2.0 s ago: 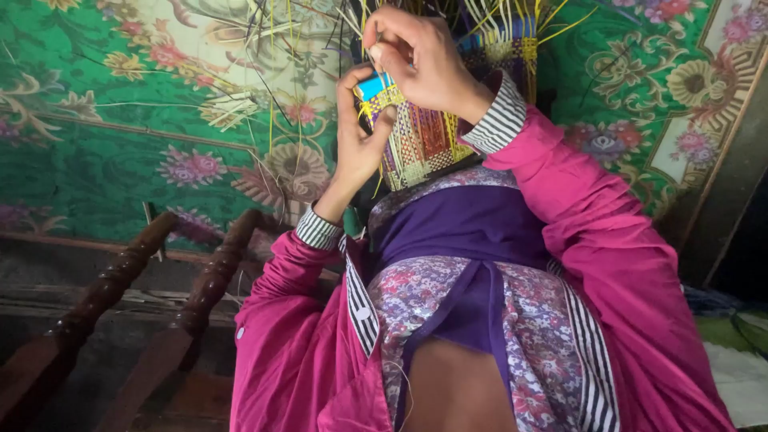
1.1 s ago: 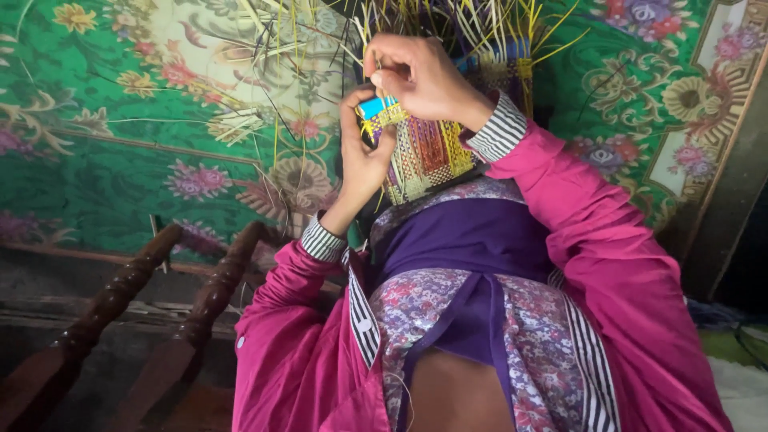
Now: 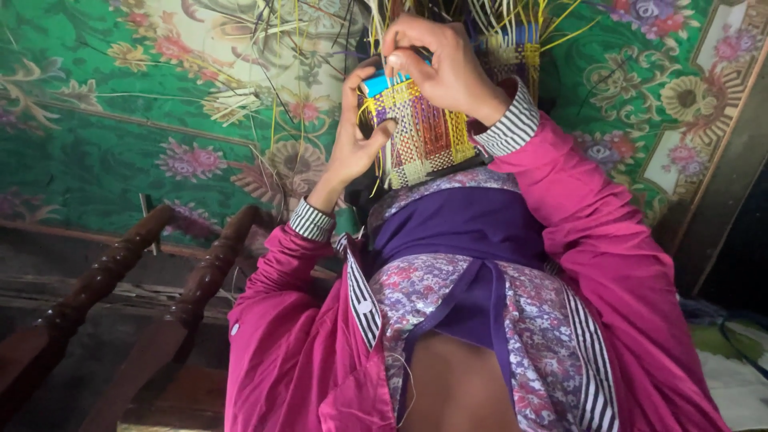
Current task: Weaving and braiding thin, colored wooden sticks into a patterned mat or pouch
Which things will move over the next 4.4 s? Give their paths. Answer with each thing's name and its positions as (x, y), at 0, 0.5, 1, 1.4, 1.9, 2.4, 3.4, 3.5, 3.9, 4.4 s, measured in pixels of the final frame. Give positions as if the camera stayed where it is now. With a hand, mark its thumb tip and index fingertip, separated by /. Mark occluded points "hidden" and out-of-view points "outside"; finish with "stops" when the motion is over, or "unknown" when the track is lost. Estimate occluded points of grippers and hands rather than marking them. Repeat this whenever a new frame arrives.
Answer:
right hand: (390, 54)/(387, 59) (391, 75)/(388, 88) (388, 60)/(384, 64) (386, 62)/(385, 70) (396, 55)/(391, 70) (401, 69)/(392, 86) (393, 56)/(392, 75) (401, 66)/(388, 84) (383, 68)/(383, 78) (384, 59)/(379, 55)

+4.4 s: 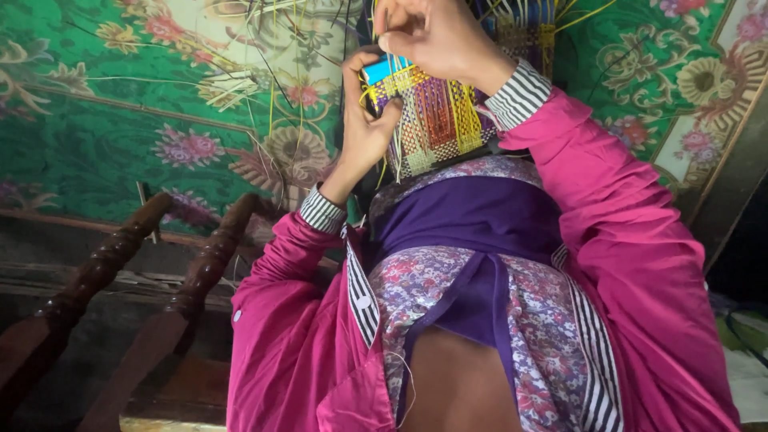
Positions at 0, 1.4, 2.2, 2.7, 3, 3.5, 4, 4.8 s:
left hand: (393, 102)/(378, 60) (388, 43)/(388, 37) (375, 2)/outside outside outside outside outside (402, 14)/(404, 11)
right hand: (386, 41)/(381, 37) (410, 36)/(409, 38) outside outside outside outside outside (411, 5)/(408, 6)

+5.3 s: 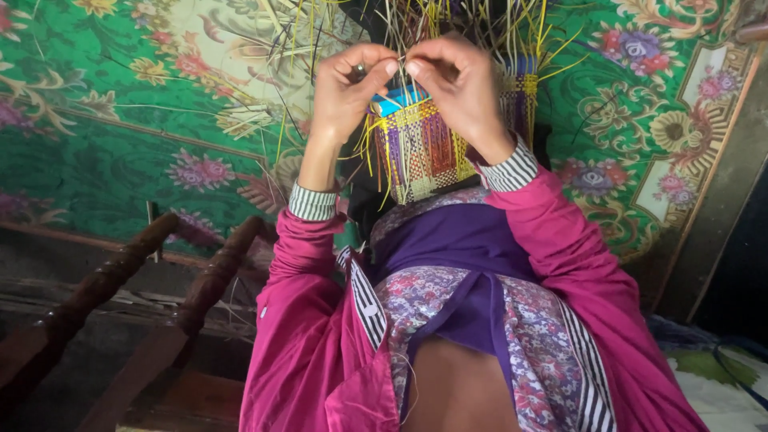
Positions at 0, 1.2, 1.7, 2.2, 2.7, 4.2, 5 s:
colorful woven pouch with blue tube: (448, 128) (446, 130) (445, 129) (452, 125) (458, 125) (465, 117) (463, 121)
left hand: (396, 63)/(400, 61) (392, 79)/(394, 79) (396, 76)/(398, 79) (402, 81)/(405, 77) (402, 74)/(409, 41) (391, 121)/(386, 99) (394, 118)/(400, 102)
right hand: (409, 65)/(406, 58) (401, 87)/(400, 89) (400, 88)/(402, 89) (402, 88)/(403, 82) (399, 76)/(404, 77) (414, 186)/(418, 185) (422, 156)/(416, 141)

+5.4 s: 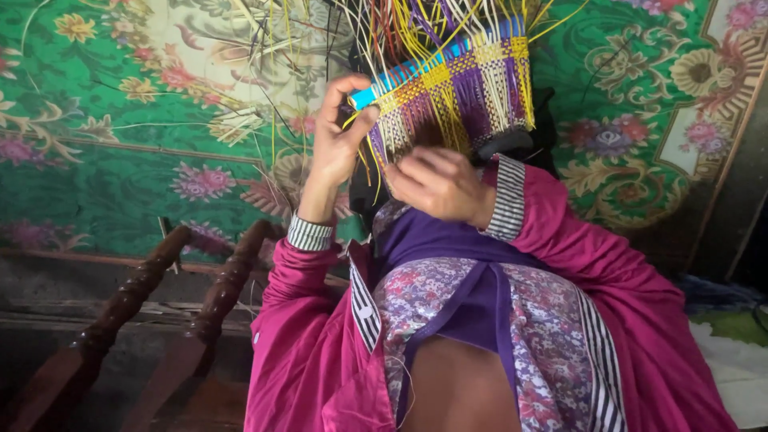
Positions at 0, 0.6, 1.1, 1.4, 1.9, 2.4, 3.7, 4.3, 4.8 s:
left hand: (374, 108)/(366, 85) (365, 105)/(362, 86) (362, 105)/(378, 100) (368, 110)/(380, 101) (397, 127)/(379, 103) (396, 123)/(378, 99) (388, 174)/(381, 171) (397, 145)/(377, 155) (395, 147)/(384, 155)
right hand: (386, 177)/(388, 169) (402, 149)/(394, 156) (393, 166)/(393, 172) (399, 174)/(400, 184) (414, 188)/(413, 191) (417, 174)/(414, 178) (428, 130)/(386, 93) (418, 125)/(385, 94) (419, 130)/(383, 100)

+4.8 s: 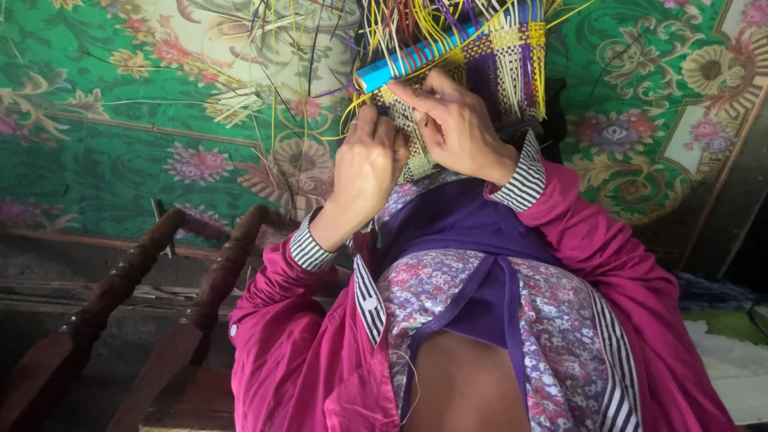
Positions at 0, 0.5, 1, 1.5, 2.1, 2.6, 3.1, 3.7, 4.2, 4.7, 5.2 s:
colorful woven pouch with blue tube: (454, 86) (455, 85) (452, 85) (454, 84) (453, 83) (452, 84) (445, 95) (441, 100) (448, 98) (454, 99) (457, 98)
left hand: (400, 132)/(388, 139) (388, 134)/(385, 129) (379, 107)/(381, 81) (375, 91)/(379, 80) (370, 87)/(381, 79) (389, 79)/(377, 63) (403, 115)/(370, 63) (376, 115)/(355, 62) (387, 81)/(380, 70) (396, 81)/(394, 83) (388, 102)/(388, 106)
right hand: (426, 114)/(391, 81) (422, 107)/(391, 79) (391, 133)/(403, 122) (398, 126)/(411, 131) (401, 130)/(407, 134) (397, 130)/(409, 134) (433, 148)/(430, 146) (460, 117)/(451, 117) (459, 114)/(457, 101) (408, 84)/(427, 79) (385, 88)/(387, 85)

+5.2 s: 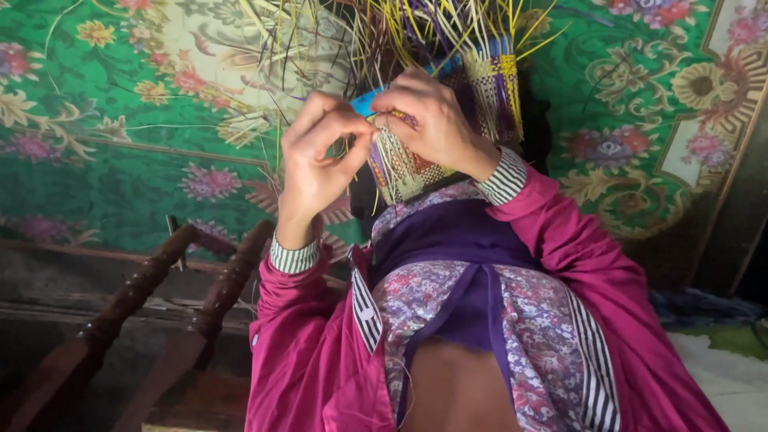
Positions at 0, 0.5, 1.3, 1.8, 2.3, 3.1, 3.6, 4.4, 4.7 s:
left hand: (372, 126)/(372, 129) (383, 121)/(392, 131) (374, 120)/(367, 87) (378, 120)/(367, 99) (380, 118)/(366, 101) (383, 123)/(365, 101) (381, 120)/(366, 103) (380, 134)/(358, 104) (384, 129)/(358, 103)
right hand: (375, 113)/(376, 110) (389, 127)/(387, 128) (394, 98)/(388, 101) (382, 104)/(383, 116) (375, 88)/(372, 96) (374, 68)/(369, 78) (375, 75)/(366, 72) (377, 73)/(375, 76) (373, 72)/(371, 77)

